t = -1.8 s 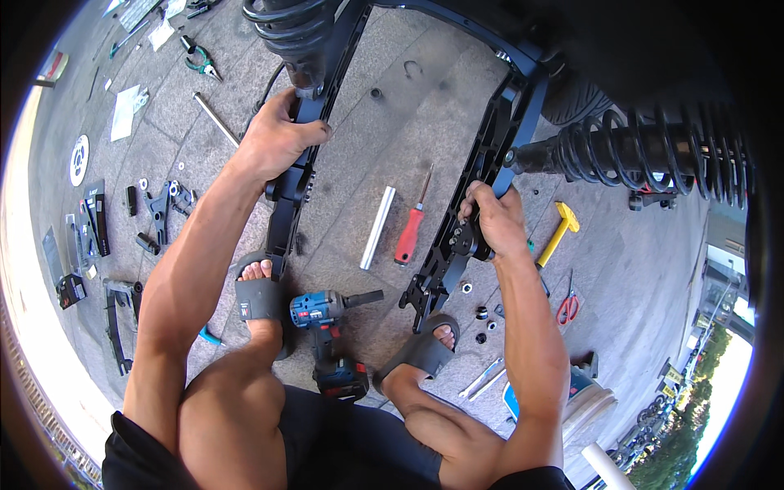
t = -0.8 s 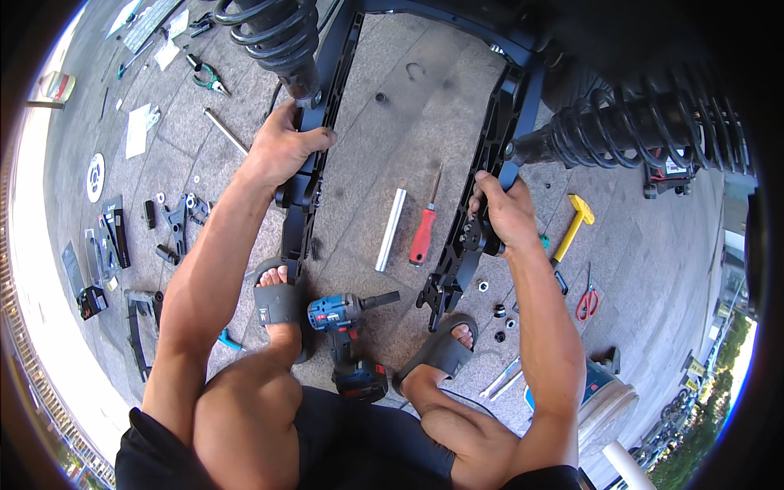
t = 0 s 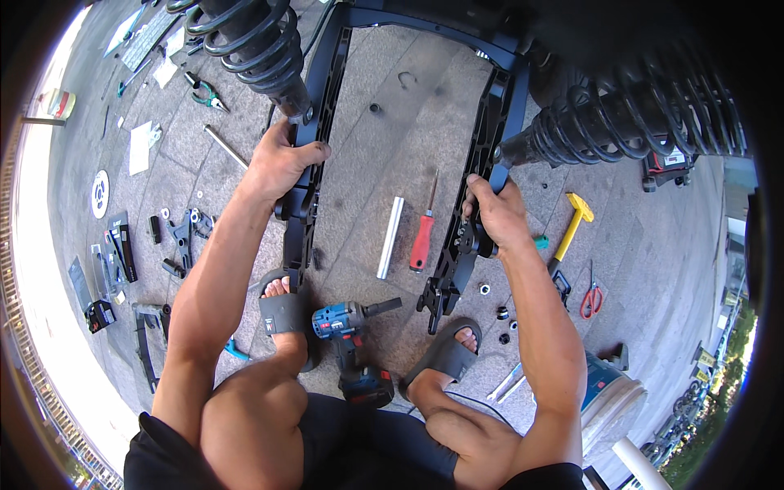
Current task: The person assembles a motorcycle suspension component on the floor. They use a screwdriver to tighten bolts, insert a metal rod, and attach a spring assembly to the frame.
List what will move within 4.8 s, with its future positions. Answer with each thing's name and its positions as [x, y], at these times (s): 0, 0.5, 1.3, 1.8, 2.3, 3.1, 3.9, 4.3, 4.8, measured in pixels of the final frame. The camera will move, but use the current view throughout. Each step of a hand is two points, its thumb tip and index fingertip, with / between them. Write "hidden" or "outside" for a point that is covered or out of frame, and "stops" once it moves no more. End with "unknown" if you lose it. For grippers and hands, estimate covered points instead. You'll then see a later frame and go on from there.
black U-shaped swingarm: [490, 153] [488, 156] [487, 163] [475, 190] [449, 245] [409, 257] [411, 262] [404, 257] [444, 259]
left hand: [328, 151]/[316, 130] [326, 153]/[315, 132] [324, 164]/[315, 137] [322, 216]/[313, 187] [322, 264]/[312, 241] [303, 265]/[310, 250] [309, 262]/[310, 246] [297, 234]/[292, 213] [458, 315]/[457, 301]
right hand: [471, 179]/[470, 186] [469, 185]/[469, 187] [469, 188]/[469, 195] [461, 228]/[461, 227] [434, 279]/[433, 286] [517, 279]/[513, 278] [491, 336]/[513, 330] stops

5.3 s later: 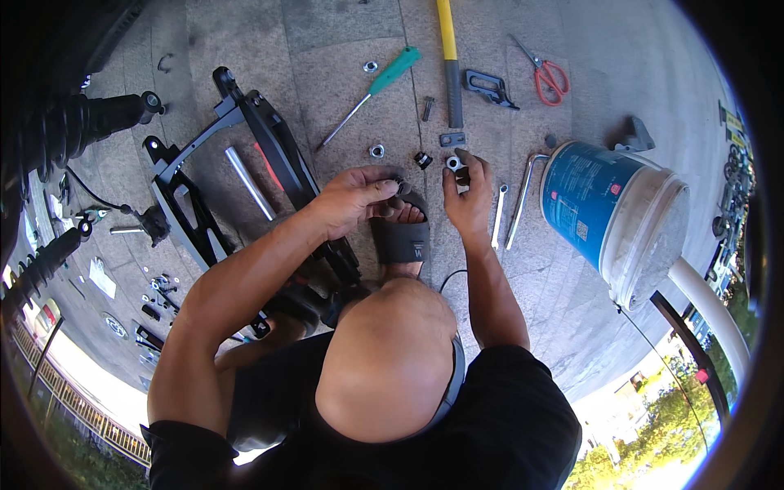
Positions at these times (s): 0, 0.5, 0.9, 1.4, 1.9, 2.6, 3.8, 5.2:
black bushing: [401, 187] [400, 171] [411, 174] [403, 183] [387, 183] [399, 184] [402, 187] [355, 200]
black and silver bushing cap: [454, 163] [427, 172] [426, 179] [421, 185] [442, 172] [404, 184] [409, 189] [372, 200]
left hand: [391, 184]/[402, 176] [391, 178]/[399, 162] [405, 185]/[408, 159] [397, 187]/[400, 171] [383, 185]/[383, 176] [388, 187]/[396, 172] [396, 202]/[396, 177] [357, 215]/[360, 191]
right hand: [440, 177]/[454, 154] [434, 183]/[434, 161] [429, 193]/[431, 164] [423, 196]/[429, 175] [435, 174]/[436, 164] [402, 195]/[409, 164] [411, 204]/[413, 178] [379, 215]/[375, 190]

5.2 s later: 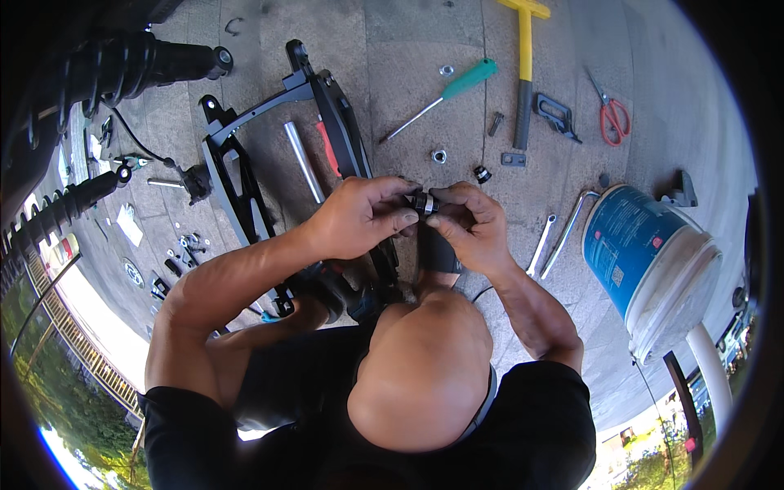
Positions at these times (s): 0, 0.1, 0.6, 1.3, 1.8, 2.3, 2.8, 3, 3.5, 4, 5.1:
black bushing: [419, 202] [416, 193] [375, 204] [341, 195] [242, 232] [195, 252] [188, 253] [188, 249] [180, 252] [170, 248] [142, 285]
black and silver bushing cap: [429, 205] [424, 195] [382, 205] hidden hidden hidden hidden hidden hidden hidden hidden
long silver axle bolt: [165, 183] [165, 183] [165, 183] [165, 183] [165, 183] [169, 192] [150, 185] [137, 225] [149, 237] [168, 249] [190, 255]
left hand: [414, 217]/[421, 194] [411, 193]/[418, 186] [375, 144]/[416, 168] [335, 142]/[357, 164] [236, 210]/[260, 230] [182, 251]/[187, 246] [182, 257]/[183, 243] [183, 255]/[184, 241] [171, 259]/[175, 241] [164, 247]/[162, 245] [136, 289]/[136, 278]
right hand: [434, 221]/[436, 195] [423, 214]/[428, 187] [391, 222]/[388, 194] [366, 216]/[360, 187] [312, 221]/[295, 208] [174, 193]/[178, 178] [151, 192]/[154, 186] [139, 226]/[133, 220] [154, 237]/[147, 230] [178, 248]/[165, 239] [207, 251]/[212, 252]

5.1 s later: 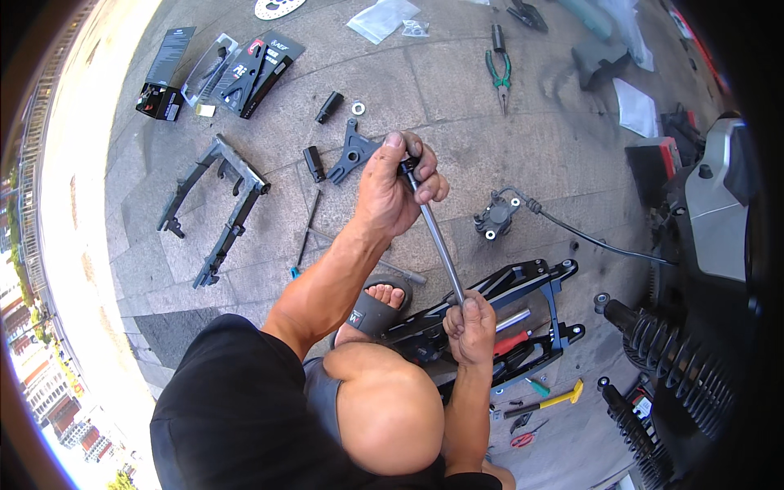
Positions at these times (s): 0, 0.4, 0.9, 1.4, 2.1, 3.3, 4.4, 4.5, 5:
black bushing: [408, 165] [424, 162] [440, 212] [468, 274] [474, 248] [474, 226] [411, 174] [426, 197] [465, 230]
long silver axle bolt: [440, 245] [450, 239] [455, 279] [478, 282] [477, 205] [470, 197] [459, 211] [454, 203] [443, 187]
left hand: [387, 131]/[418, 149] [397, 147]/[444, 145] [444, 230]/[466, 222] [490, 300]/[490, 276] [481, 213]/[485, 236] [465, 199]/[491, 211] [410, 153]/[424, 157] [429, 184]/[441, 177] [471, 243]/[481, 222]
right hand: [467, 301]/[456, 293] [477, 304]/[461, 300] [466, 323]/[450, 320] [470, 302]/[460, 280] [463, 287]/[451, 299] [473, 274]/[465, 268] [435, 255]/[429, 253] [423, 245]/[420, 242] [392, 233]/[401, 223]

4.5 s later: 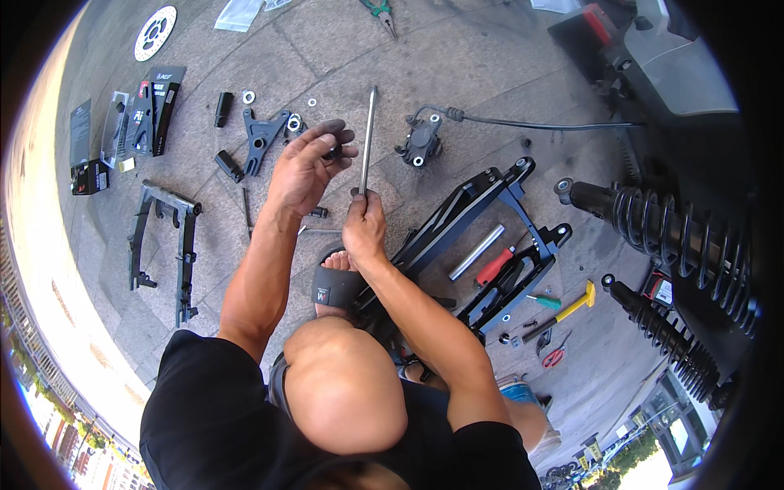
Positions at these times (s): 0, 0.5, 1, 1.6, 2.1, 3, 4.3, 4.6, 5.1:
black bushing: [332, 151] [389, 168] [471, 189] [520, 164] [517, 159] [518, 161] [518, 157] stops
long silver axle bolt: [368, 145] [355, 134] [342, 144] stops
left hand: [327, 137]/[342, 126] [401, 178]/[404, 153] [461, 204]/[474, 175] [522, 157]/[527, 157] [519, 147]/[518, 148] [519, 150]/[516, 147] [520, 145]/[520, 150] [515, 139]/[516, 144] [518, 153]/[511, 144]
right hand: [358, 199]/[356, 197] [327, 199]/[334, 186] [473, 196]/[479, 182] [523, 177]/[524, 170] [532, 178]/[533, 176] [531, 177]/[527, 169] [527, 175]/[527, 173] [530, 171]/[526, 167] [537, 173]/[535, 168]

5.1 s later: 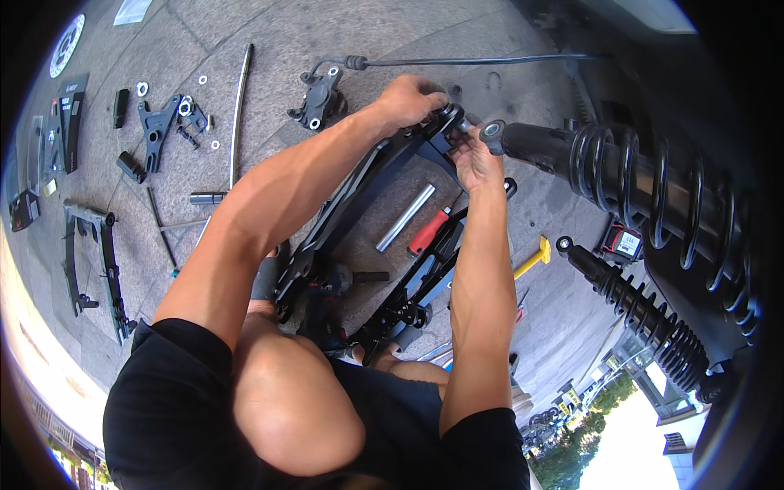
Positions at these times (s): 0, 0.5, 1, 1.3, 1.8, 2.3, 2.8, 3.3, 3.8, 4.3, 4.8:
black U-shaped swingarm: [425, 269] [425, 269] [425, 269] [425, 269] [425, 269] [442, 265] [434, 270] [436, 276] [502, 275] [538, 259] [548, 244]
black bushing: [439, 108] [428, 102] [371, 170] [326, 183] [313, 172] [299, 173] [284, 171] [283, 176] [283, 176] hidden hidden
small silver spacer sleeve: hidden [472, 127] [385, 168] [341, 167] [327, 166] [314, 166] [314, 166] [314, 166] [314, 166] hidden hidden
left hand: [445, 101]/[437, 93] [431, 87]/[435, 87] [378, 165]/[384, 154] [333, 171]/[337, 167] [320, 180]/[315, 163] [307, 180]/[304, 162] [291, 183]/[285, 154] [336, 237]/[324, 209] [372, 234]/[369, 208] [413, 187]/[409, 166] [433, 156]/[427, 130]
right hand: [470, 123]/[468, 118] [475, 126]/[481, 122] [383, 184]/[394, 167] [341, 189]/[349, 166] [445, 274]/[459, 265] [419, 288]/[420, 284] [416, 282]/[421, 275] [414, 288]/[415, 280] [460, 285]/[460, 272] [497, 254]/[498, 240] [507, 239]/[504, 227]

